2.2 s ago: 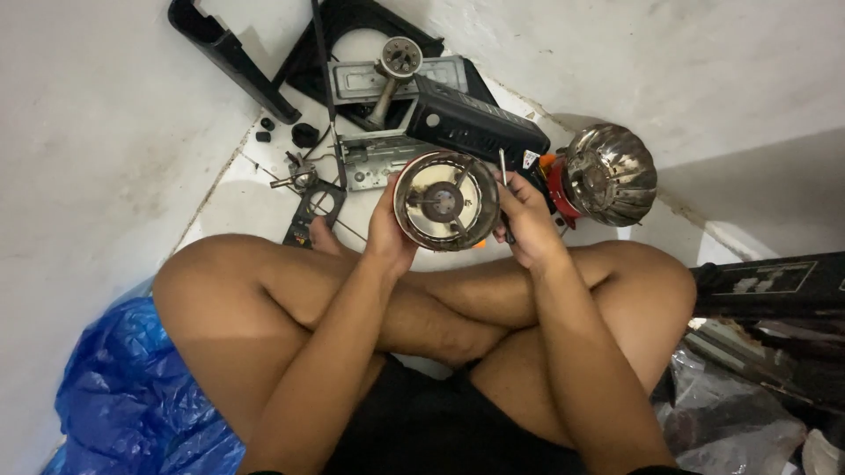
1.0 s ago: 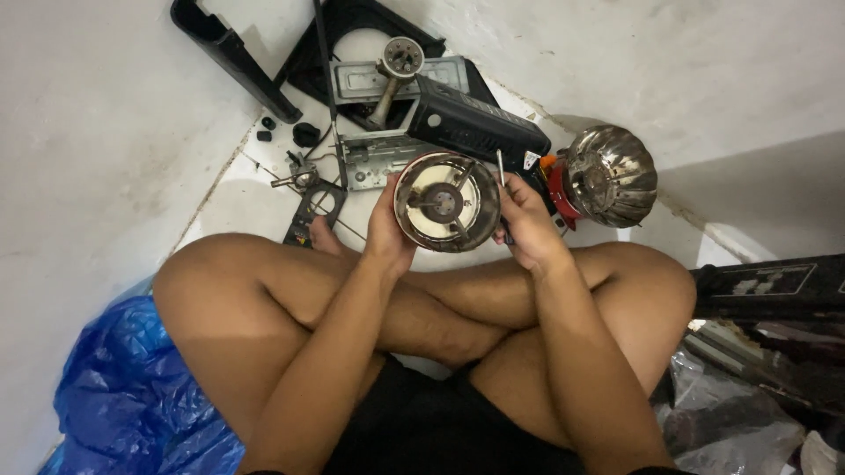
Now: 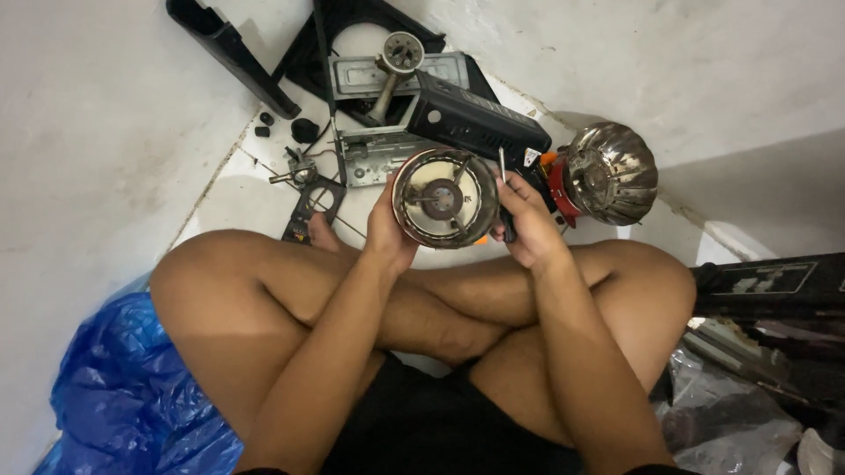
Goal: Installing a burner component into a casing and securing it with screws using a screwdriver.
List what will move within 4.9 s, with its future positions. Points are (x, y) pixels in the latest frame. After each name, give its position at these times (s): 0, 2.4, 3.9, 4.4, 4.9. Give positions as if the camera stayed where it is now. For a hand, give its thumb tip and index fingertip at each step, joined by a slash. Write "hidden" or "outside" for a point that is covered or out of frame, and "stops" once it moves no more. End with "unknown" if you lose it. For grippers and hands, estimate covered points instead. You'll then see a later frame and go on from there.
red camping stove with steel windscreen: (445, 198) (446, 199) (414, 165) (426, 184) (408, 170)
black-handled screwdriver: (506, 197) (503, 197) (494, 201) (490, 208) (505, 201)
left hand: (385, 178)/(415, 170) (387, 177)/(413, 170) (363, 168)/(400, 165) (351, 166)/(398, 154) (342, 170)/(376, 154)
right hand: (497, 178)/(488, 178) (493, 181)/(486, 183) (474, 195)/(479, 208) (473, 204)/(469, 200) (492, 202)/(489, 203)

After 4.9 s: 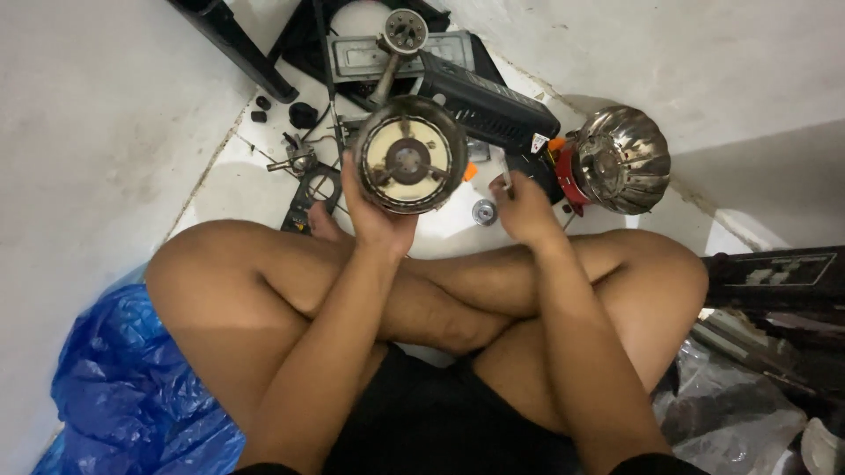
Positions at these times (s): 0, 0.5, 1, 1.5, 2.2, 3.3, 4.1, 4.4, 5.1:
red camping stove with steel windscreen: (409, 154) (395, 150) (400, 154) (457, 194) (462, 209) (454, 208) (460, 215) (437, 212) (433, 202)
black-handled screwdriver: (510, 187) (494, 201) (502, 190) (542, 179) (514, 164) (509, 169) (516, 167) (506, 187) (499, 201)
small round metal disc: (485, 211) (483, 210) (484, 185) (542, 149) (501, 158) (495, 157) (509, 153) (498, 185) (496, 201)
left hand: (340, 154)/(376, 137) (329, 156)/(366, 137) (341, 147)/(383, 145) (420, 168)/(452, 192) (414, 189)/(447, 218) (451, 217)/(425, 186) (461, 266)/(466, 194) (453, 256)/(433, 187) (449, 233)/(431, 175)
right hand: (496, 188)/(493, 189) (481, 224)/(495, 196) (484, 195)/(492, 183) (547, 142)/(531, 146) (493, 153)/(490, 162) (495, 154)/(485, 164) (502, 161)/(499, 165) (493, 187)/(496, 194) (492, 213)/(502, 195)

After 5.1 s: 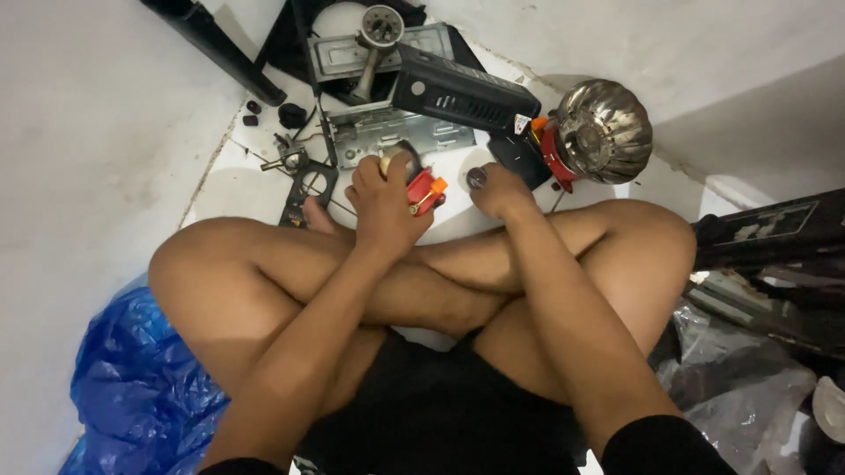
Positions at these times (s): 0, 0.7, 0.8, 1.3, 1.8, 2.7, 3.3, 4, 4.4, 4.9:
red camping stove with steel windscreen: (412, 181) (435, 155) (435, 157) (421, 169) (416, 173) (423, 175) (442, 185) (445, 189) (442, 191) (437, 183)
black-handled screwdriver: (483, 181) (498, 193) (494, 190) (476, 185) (466, 180) (472, 168) (490, 176) (495, 181) (497, 181) (505, 169)
left hand: (430, 211)/(408, 155) (448, 205)/(409, 143) (446, 204)/(406, 141) (419, 212)/(398, 138) (436, 222)/(415, 145) (444, 203)/(428, 157) (422, 162)/(416, 142) (408, 158)/(415, 153) (404, 157)/(414, 149) (395, 151)/(408, 141)
right hand: (477, 193)/(487, 176) (483, 142)/(474, 162) (483, 136)/(468, 152) (453, 152)/(450, 145) (444, 163)/(438, 153) (451, 169)/(448, 161) (459, 173)/(457, 144) (467, 162)/(465, 157) (467, 165)/(467, 156) (475, 166)/(467, 137)

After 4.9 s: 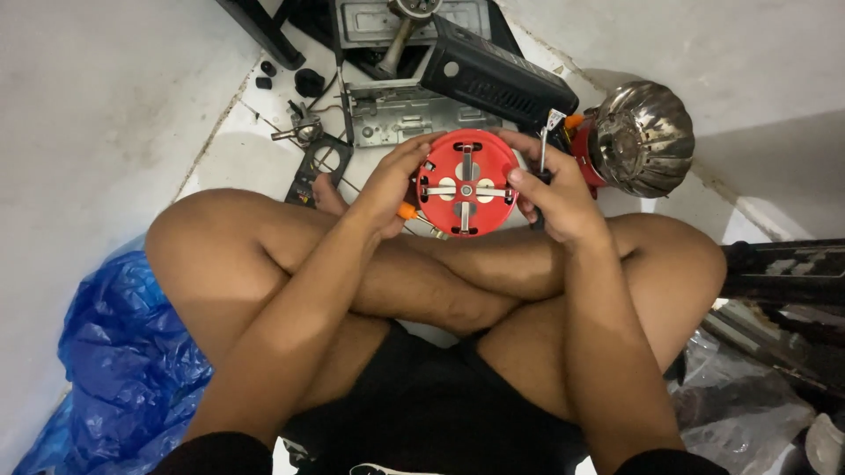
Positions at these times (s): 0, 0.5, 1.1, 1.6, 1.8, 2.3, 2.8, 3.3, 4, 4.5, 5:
red camping stove with steel windscreen: (466, 183) (468, 180) (462, 178) (443, 175) (444, 174) (450, 178) (448, 179) (448, 181) (450, 179) (452, 182) (441, 182)
black-handled screwdriver: (543, 178) (554, 172) (524, 168) (499, 182) (498, 183) (504, 176) (510, 179) (509, 180) (511, 178) (521, 179) (506, 175)
left hand: (423, 143)/(438, 133) (423, 144)/(438, 133) (438, 150)/(443, 135) (444, 174)/(440, 154) (448, 175)/(444, 156) (453, 176)/(445, 153) (460, 183)/(445, 149) (450, 181)/(448, 154) (444, 176)/(449, 151) (468, 191)/(472, 157) (472, 202)/(474, 172)
right hand: (513, 172)/(505, 137) (533, 169)/(519, 133) (503, 168)/(497, 145) (487, 192)/(470, 156) (479, 191)/(468, 155) (482, 185)/(481, 153) (492, 179)/(487, 185) (490, 183)/(489, 190) (490, 181)/(490, 187) (499, 174)/(496, 175) (493, 177)/(488, 174)

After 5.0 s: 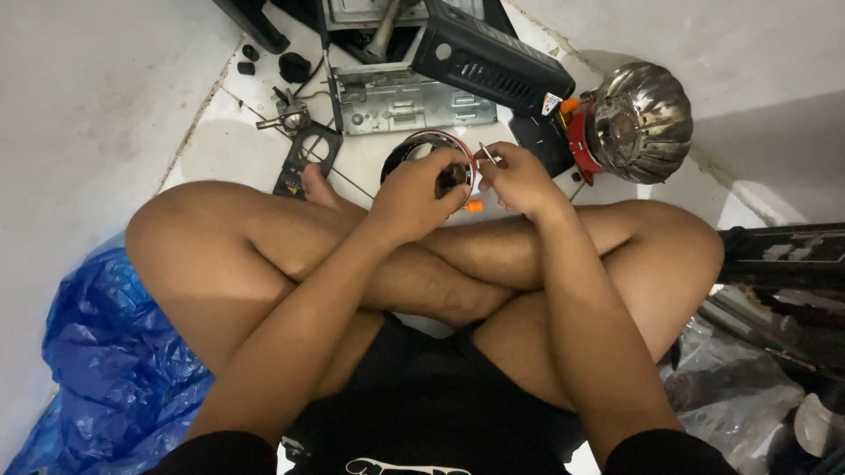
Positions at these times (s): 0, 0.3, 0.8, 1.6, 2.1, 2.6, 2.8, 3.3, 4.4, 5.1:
red camping stove with steel windscreen: (433, 172) (434, 172) (432, 173) (430, 176) (435, 178) (436, 179) (442, 180) (452, 183) (427, 156) (441, 136)
black-handled screwdriver: (499, 164) (500, 160) (499, 160) (498, 181) (500, 173) (501, 174) (500, 173) (501, 156) (508, 155) (526, 142)
small round metal disc: hidden hidden hidden hidden hidden hidden hidden hidden (499, 169) (492, 121)
left hand: (464, 192)/(466, 161) (469, 192)/(454, 133) (467, 188)/(443, 141) (397, 131)/(394, 120) (403, 135)/(398, 125) (419, 149)/(411, 138) (434, 150)/(420, 142) (468, 192)/(431, 131) (420, 141)/(381, 131) (462, 183)/(468, 121)
right hand: (486, 166)/(481, 163) (488, 163)/(481, 158) (482, 163)/(479, 165) (483, 156)/(472, 147) (485, 153)/(474, 146) (481, 151)/(475, 147) (473, 155)/(474, 147) (465, 155)/(480, 151) (496, 178)/(512, 155) (507, 126)/(503, 126)

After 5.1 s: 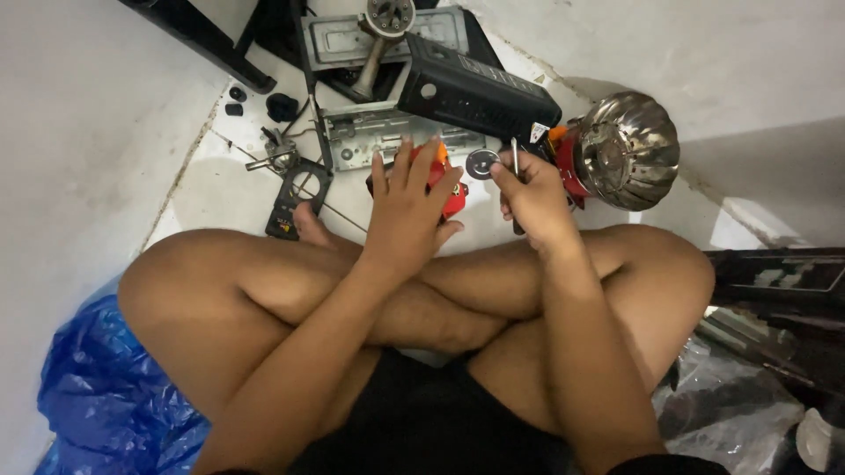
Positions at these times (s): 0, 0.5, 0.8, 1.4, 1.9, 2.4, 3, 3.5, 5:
red camping stove with steel windscreen: (430, 183) (424, 182) (421, 185) (419, 188) (423, 192) (426, 194) (415, 207) (398, 212) (396, 207)
black-handled screwdriver: (516, 183) (503, 187) (491, 189) (480, 200) (518, 174) (526, 174) (540, 182) (542, 170) (493, 190)
small round metal disc: (482, 164) (462, 167) (449, 168) (441, 182) (482, 152) (498, 145) (525, 146) (517, 159) (474, 193)
left hand: (454, 228)/(457, 170) (446, 215)/(443, 166) (444, 213)/(438, 161) (449, 207)/(436, 166) (445, 220)/(437, 160) (445, 230)/(442, 169) (429, 239)/(429, 171) (409, 241)/(392, 157) (400, 248)/(386, 163)
right hand: (497, 169)/(493, 167) (479, 179)/(479, 171) (461, 184)/(462, 177) (455, 194)/(451, 189) (492, 169)/(494, 162) (505, 161)/(507, 154) (542, 146)/(534, 158) (529, 162)/(523, 163) (485, 195)/(490, 191)

